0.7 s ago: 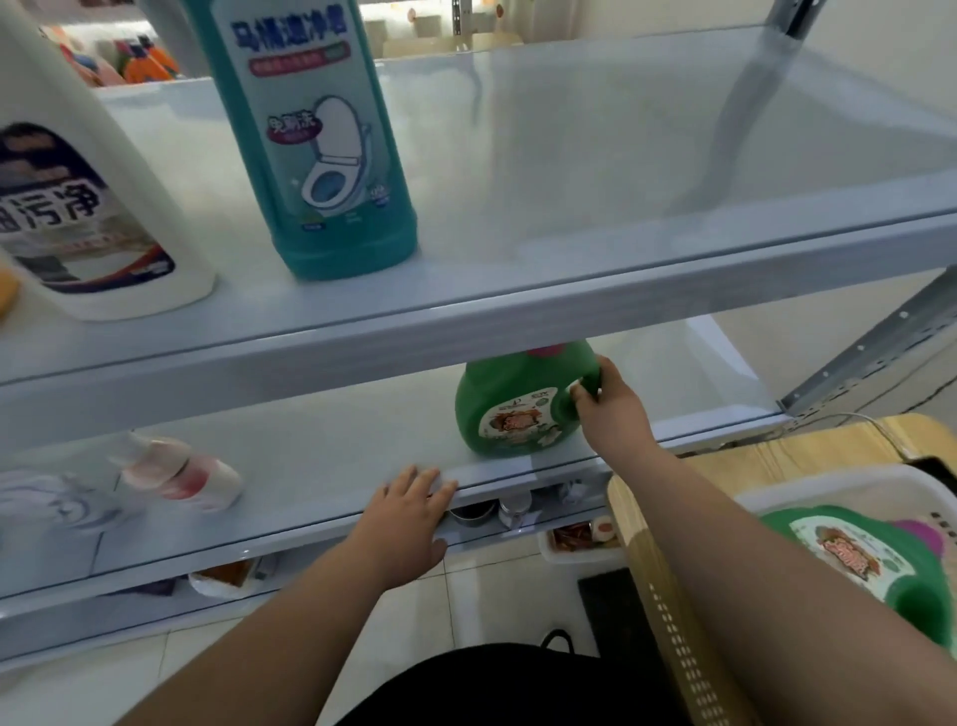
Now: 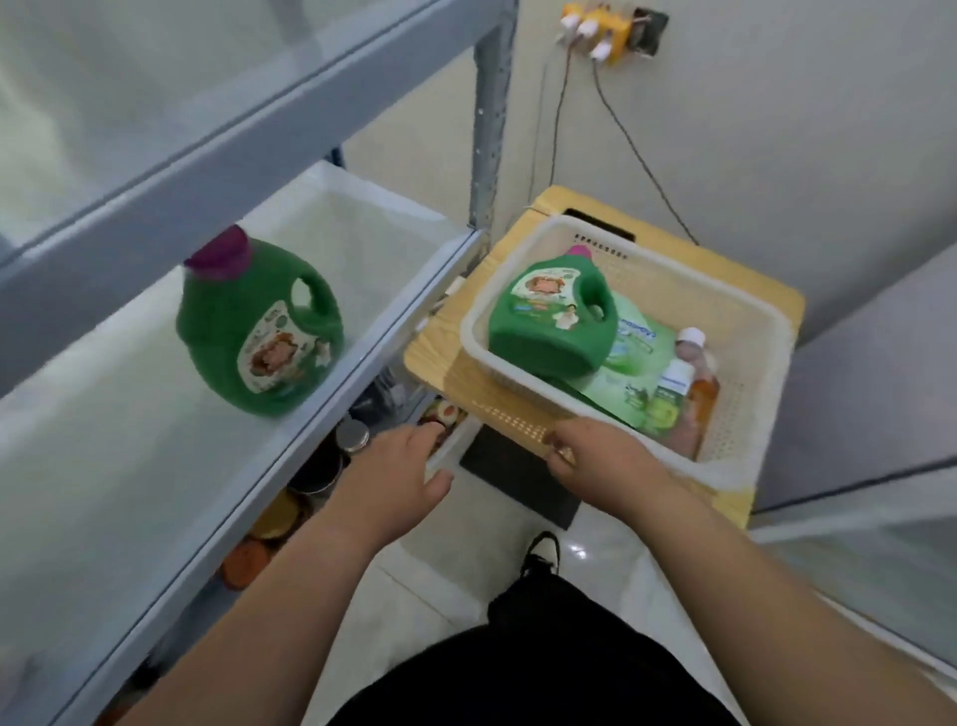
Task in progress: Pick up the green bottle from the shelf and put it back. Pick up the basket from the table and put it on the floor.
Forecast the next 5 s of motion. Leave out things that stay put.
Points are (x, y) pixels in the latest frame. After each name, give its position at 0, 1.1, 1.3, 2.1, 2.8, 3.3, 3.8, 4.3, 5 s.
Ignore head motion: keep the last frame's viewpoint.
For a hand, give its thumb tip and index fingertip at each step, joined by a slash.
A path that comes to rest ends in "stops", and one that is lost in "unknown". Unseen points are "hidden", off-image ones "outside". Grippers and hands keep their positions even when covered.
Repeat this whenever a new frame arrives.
white plastic basket of cleaning products: (628, 347) (641, 330) (638, 328) (617, 494) outside outside outside outside outside
left hand: (450, 465)/(440, 418) (523, 274)/(497, 288) (519, 275)/(501, 294) (447, 631)/(460, 642) outside outside outside outside outside
right hand: (550, 450)/(547, 448) (741, 423)/(752, 405) (740, 424)/(750, 406) (702, 428)/(694, 405) (374, 714)/outside outside outside outside outside

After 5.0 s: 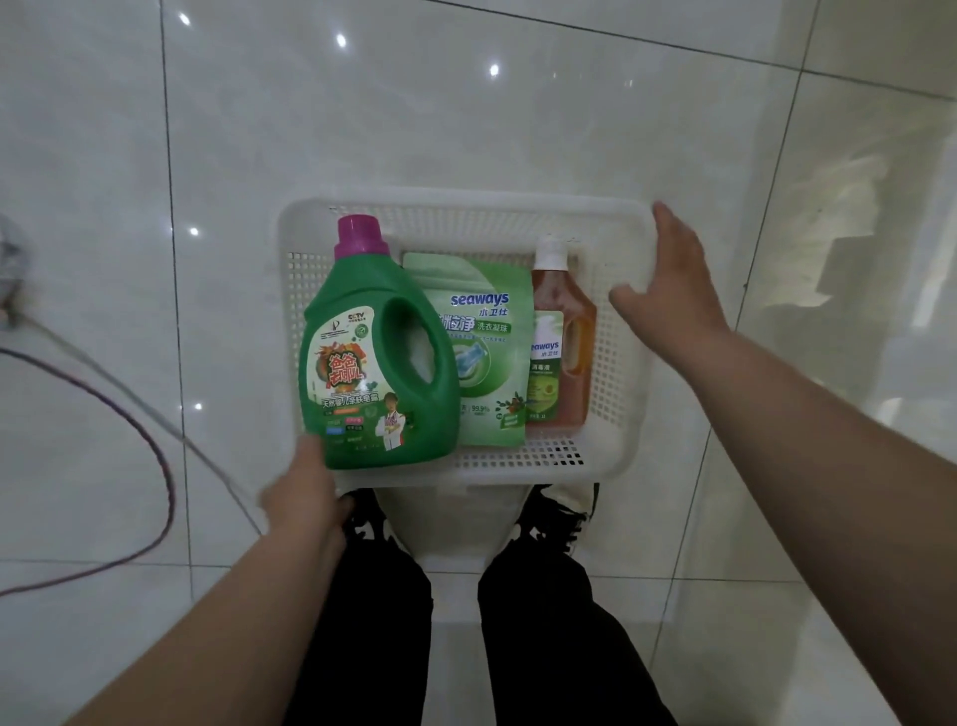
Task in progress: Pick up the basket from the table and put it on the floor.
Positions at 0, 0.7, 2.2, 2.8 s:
white plastic basket of cleaning products: (467, 337) (468, 333) outside outside
left hand: (325, 436)/(325, 458) (324, 302)/(311, 289) outside outside
right hand: (614, 288)/(653, 211) (596, 487)/(614, 444) (604, 119)/(649, 119) (633, 49)/(659, 111)

